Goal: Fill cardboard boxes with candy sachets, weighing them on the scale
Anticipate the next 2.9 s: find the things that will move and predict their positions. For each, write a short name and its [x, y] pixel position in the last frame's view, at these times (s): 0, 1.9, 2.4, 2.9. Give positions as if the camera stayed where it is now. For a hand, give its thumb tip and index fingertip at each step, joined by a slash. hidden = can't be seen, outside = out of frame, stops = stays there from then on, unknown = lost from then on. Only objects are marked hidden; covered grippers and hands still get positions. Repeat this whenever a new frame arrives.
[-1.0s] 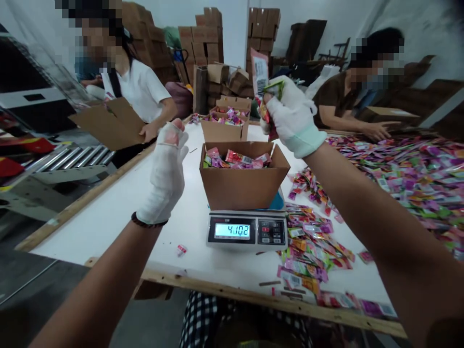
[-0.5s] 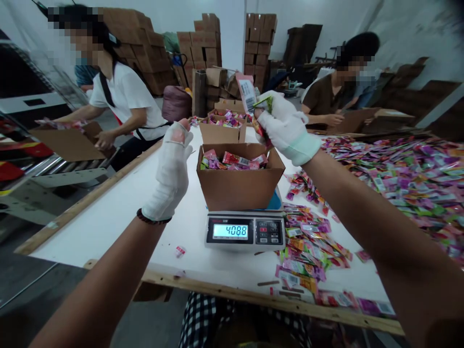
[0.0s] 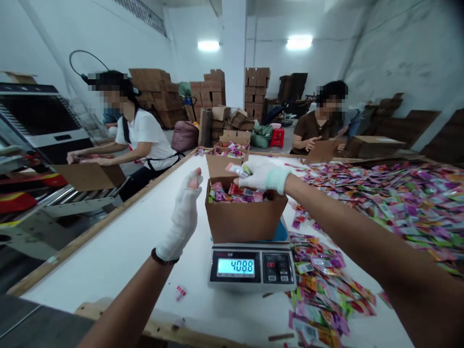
handful of colorful candy sachets: [239, 171] [296, 151] [347, 173] [349, 190]
left hand: [194, 180]/[201, 170] [183, 192]/[193, 182] unknown
right hand: [235, 183]/[248, 181] [278, 164]/[284, 158] [321, 179]/[331, 178] [321, 197]/[328, 192]

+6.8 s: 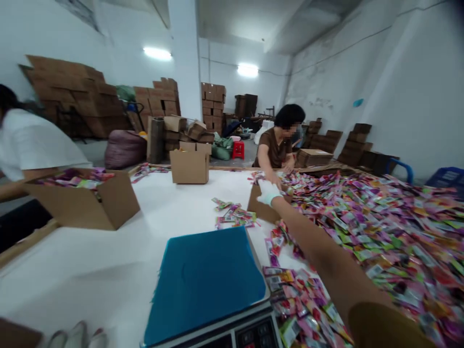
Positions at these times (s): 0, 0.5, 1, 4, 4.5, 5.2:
open cardboard box of candy sachets: [262, 202] [260, 204] [215, 283] [225, 291] stops
right hand: [253, 196]/[254, 182] [265, 201]/[263, 195] [227, 281]/[216, 260] [223, 196]/[229, 184] unknown

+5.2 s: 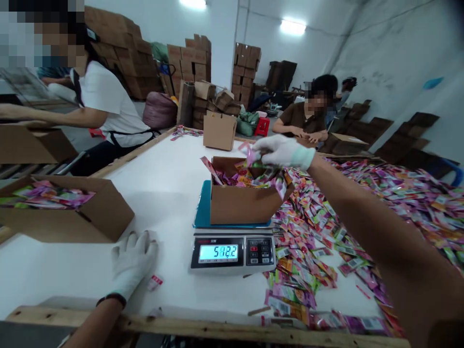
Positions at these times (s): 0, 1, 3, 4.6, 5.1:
open cardboard box of candy sachets: hidden hidden [316, 150] [316, 150] [293, 170]
left hand: [150, 242]/[146, 235] [153, 242]/[148, 235] [246, 197]/[237, 193] unknown
right hand: [263, 162]/[251, 158] [283, 193]/[255, 176] [313, 193]/[315, 200] [287, 218]/[279, 211] [291, 179]/[293, 167]

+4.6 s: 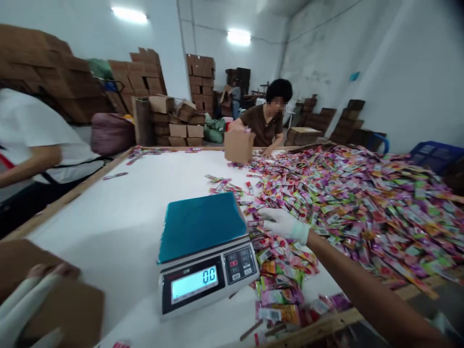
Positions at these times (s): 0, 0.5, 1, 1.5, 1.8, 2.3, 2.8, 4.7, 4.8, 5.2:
open cardboard box of candy sachets: [239, 146] [256, 173] [256, 180] [253, 177] [215, 200] [209, 205] stops
purple candy sachet: hidden hidden hidden [151, 281] [151, 281] [152, 331] [122, 313] hidden hidden hidden
right hand: [260, 222]/[253, 217] [260, 180]/[260, 168] [265, 184]/[267, 181] [272, 180]/[278, 178] [239, 200]/[241, 196] [236, 185]/[237, 174] [266, 181]/[269, 177] [269, 194]/[260, 178] [246, 184]/[233, 174] [221, 178]/[217, 181]

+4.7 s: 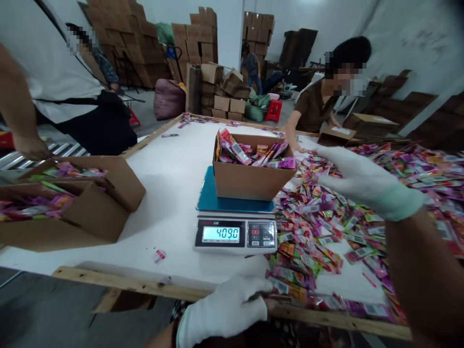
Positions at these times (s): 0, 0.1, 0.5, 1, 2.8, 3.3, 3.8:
open cardboard box of candy sachets: [252, 170] [252, 170] [252, 170] [252, 170] hidden hidden [123, 244]
left hand: [271, 308]/[279, 304] [272, 308]/[281, 304] [254, 294]/[258, 283] [261, 291]/[265, 283] [162, 193]/[177, 192] unknown
right hand: [311, 175]/[306, 156] [289, 158]/[277, 145] [262, 148]/[257, 151] [238, 136]/[250, 147] unknown

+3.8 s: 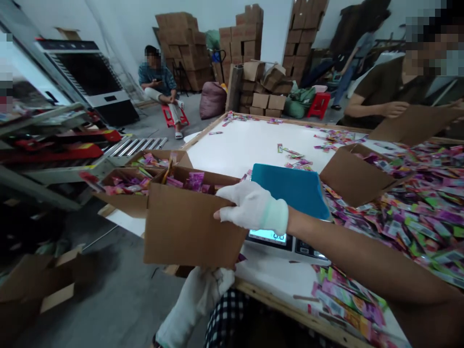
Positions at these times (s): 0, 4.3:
open cardboard box of candy sachets: [357, 176] [297, 160]
left hand: [214, 258]/[221, 240] [239, 137]/[241, 139]
right hand: [213, 214]/[217, 211] [321, 170]/[323, 165]

